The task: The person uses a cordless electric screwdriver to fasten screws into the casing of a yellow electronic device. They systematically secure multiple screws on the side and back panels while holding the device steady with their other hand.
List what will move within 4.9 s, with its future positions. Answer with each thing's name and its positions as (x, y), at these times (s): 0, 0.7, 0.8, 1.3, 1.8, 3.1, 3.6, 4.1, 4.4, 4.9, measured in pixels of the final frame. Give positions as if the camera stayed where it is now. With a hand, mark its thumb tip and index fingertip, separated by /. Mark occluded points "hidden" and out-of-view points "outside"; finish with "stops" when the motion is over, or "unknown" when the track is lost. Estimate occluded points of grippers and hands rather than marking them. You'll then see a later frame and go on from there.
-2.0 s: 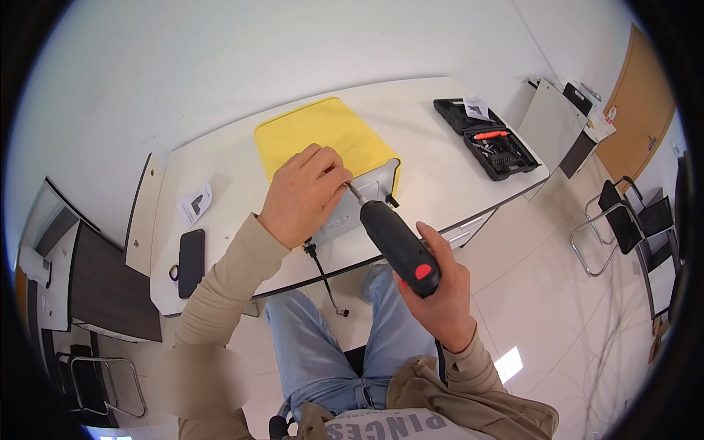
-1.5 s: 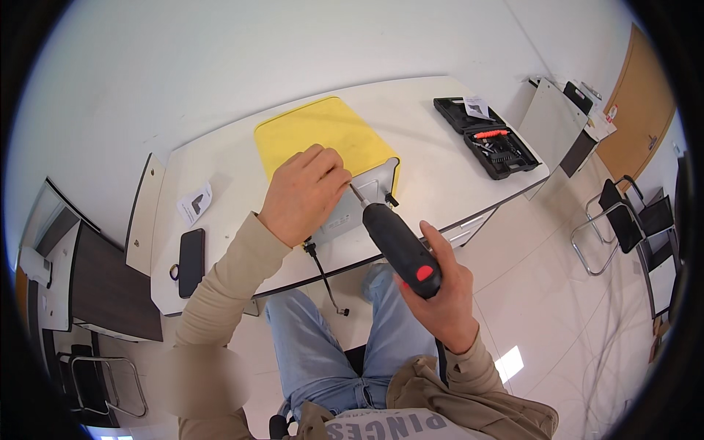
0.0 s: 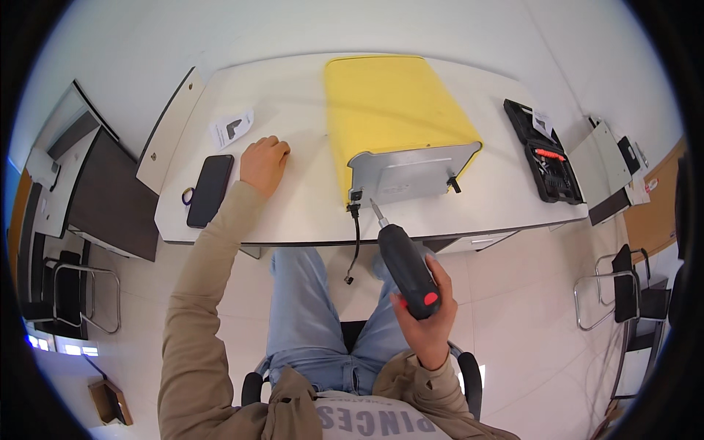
black and red cordless screwdriver: (406, 267) (393, 261) (395, 261) (396, 259) (393, 260) (396, 261) (397, 261) (397, 259) (402, 263) (402, 266)
left hand: (284, 155)/(285, 154) (286, 153)/(291, 132) (301, 153)/(305, 118) (364, 141)/(381, 110) (366, 137)/(384, 114) (366, 139)/(384, 115) (357, 165)/(373, 133) (351, 192)/(360, 189) stops
right hand: (393, 298)/(427, 256) (384, 289)/(414, 251) (384, 290)/(415, 252) (380, 290)/(413, 252) (381, 288)/(414, 246) (384, 290)/(421, 247) (386, 290)/(424, 248) (386, 291)/(422, 246) (388, 294)/(427, 250) (388, 297)/(425, 254)

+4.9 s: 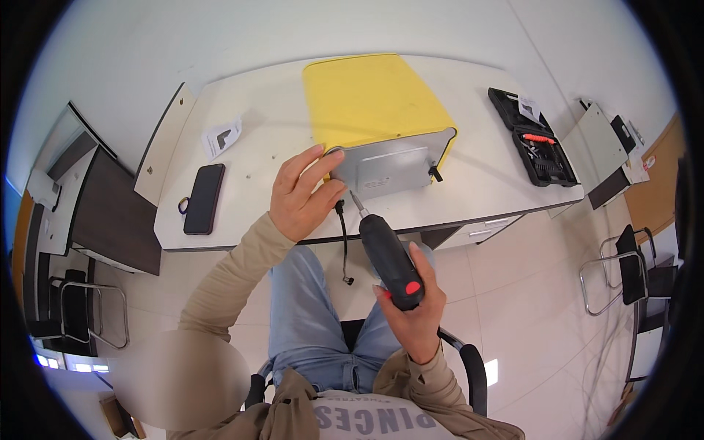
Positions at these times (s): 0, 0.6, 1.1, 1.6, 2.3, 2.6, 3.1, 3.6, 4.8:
black and red cordless screwdriver: (389, 258) (381, 253) (378, 253) (379, 254) (395, 260) (408, 262) (407, 262) (406, 265) (385, 266)
small metal screw: (348, 188) (342, 187) (342, 186) (343, 187) (349, 186) (347, 187) (352, 186) (354, 187) (252, 169)
left hand: (336, 187)/(338, 184) (335, 193)/(337, 179) (335, 193)/(337, 179) (333, 192)/(339, 181) (338, 189)/(342, 184) (337, 189)/(340, 187) (342, 187)/(341, 189) (345, 186)/(335, 190) (255, 172)/(253, 170)
right hand: (378, 290)/(411, 245) (371, 284)/(403, 239) (369, 284)/(399, 238) (370, 283)/(398, 239) (384, 292)/(416, 244) (391, 294)/(427, 249) (391, 296)/(426, 250) (389, 298)/(423, 253) (373, 298)/(402, 254)

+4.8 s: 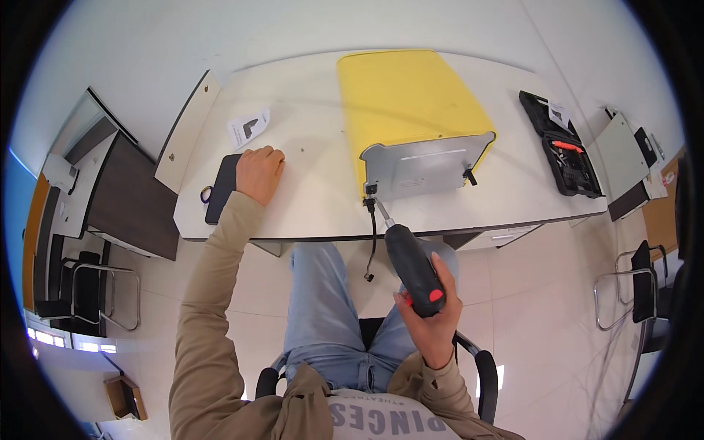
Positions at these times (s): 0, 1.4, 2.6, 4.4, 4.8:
left hand: (282, 163)/(280, 162) (357, 198)/(389, 137) (370, 205)/(416, 153) (371, 205)/(411, 159) (371, 205)/(408, 158)

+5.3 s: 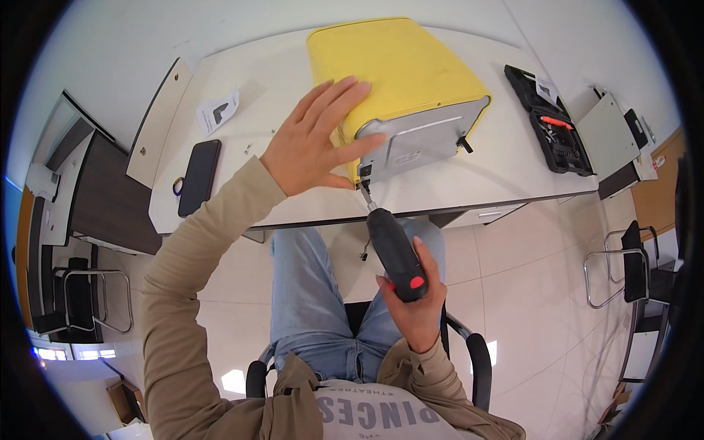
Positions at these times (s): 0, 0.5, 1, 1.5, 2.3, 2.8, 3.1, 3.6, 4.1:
black and red cordless screwdriver: (395, 252) (394, 252) (413, 258) (416, 265) (407, 290) (409, 296) (402, 297) stops
small metal screw: (360, 185) (362, 190) (363, 185) (326, 228) (350, 242) (350, 241) (346, 242) stops
left hand: (349, 188)/(379, 141) (347, 181)/(358, 182) (350, 185)/(357, 183) (318, 232)/(323, 224) (336, 251)/(342, 240) (337, 244)/(344, 243) stops
right hand: (382, 280)/(414, 239) (383, 282)/(413, 240) (393, 290)/(427, 247) (418, 298)/(408, 269) (422, 323)/(395, 298) (397, 335)/(415, 281) (392, 333)/(410, 293) (386, 332)/(418, 313) (388, 330)/(417, 314)

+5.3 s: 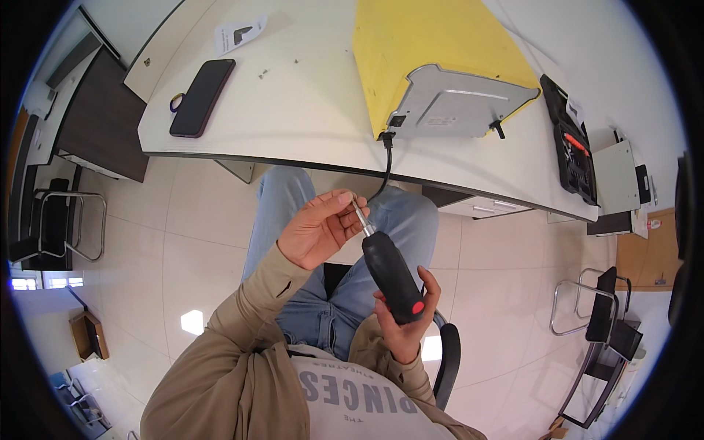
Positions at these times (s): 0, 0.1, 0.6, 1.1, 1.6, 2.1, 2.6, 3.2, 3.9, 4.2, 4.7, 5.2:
black and red cordless screwdriver: (391, 274) (390, 274) (404, 236) (403, 226) (403, 222) stops
small metal screw: (353, 198) (354, 199) (388, 145) (388, 140) (385, 136) stops
left hand: (338, 195)/(348, 198) (340, 194)/(351, 197) (375, 146)/(390, 148) (377, 142)/(389, 140) (374, 137)/(388, 138) (336, 115)/(347, 118) outside (415, 2)/outside (418, 3)/outside stops
right hand: (378, 302)/(421, 268) (378, 303)/(422, 268) (381, 272)/(437, 239) (376, 260)/(437, 227) (375, 257)/(437, 224) (376, 253)/(442, 220) (377, 250)/(441, 218) (377, 252)/(432, 221) (383, 253)/(430, 218) stops

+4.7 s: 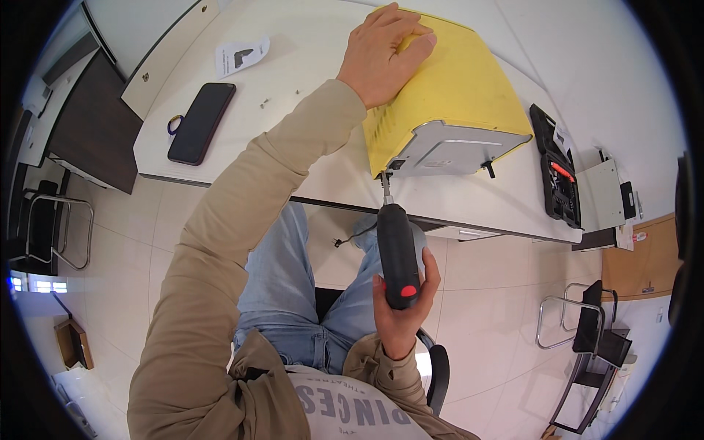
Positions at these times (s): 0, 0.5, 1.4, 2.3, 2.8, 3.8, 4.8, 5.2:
black and red cordless screwdriver: (397, 253) (400, 252) (398, 256) (397, 269) (389, 283) stops
small metal screw: (266, 100) (266, 100) hidden (272, 68) (370, 194) (368, 202) (367, 210) (362, 213)
left hand: (426, 43)/(427, 39) (426, 44)/(427, 38) (287, 59)/(288, 47) (268, 75)/(268, 72) (352, 185)/(361, 176) (354, 192)/(364, 184) (357, 201)/(365, 187) (356, 203)/(362, 191)
right hand: (379, 282)/(423, 251) (379, 280)/(421, 254) (372, 288)/(422, 256) (374, 296)/(425, 268) (367, 312)/(421, 276) (366, 313)/(420, 275) (369, 312)/(418, 275) (371, 315)/(414, 273)

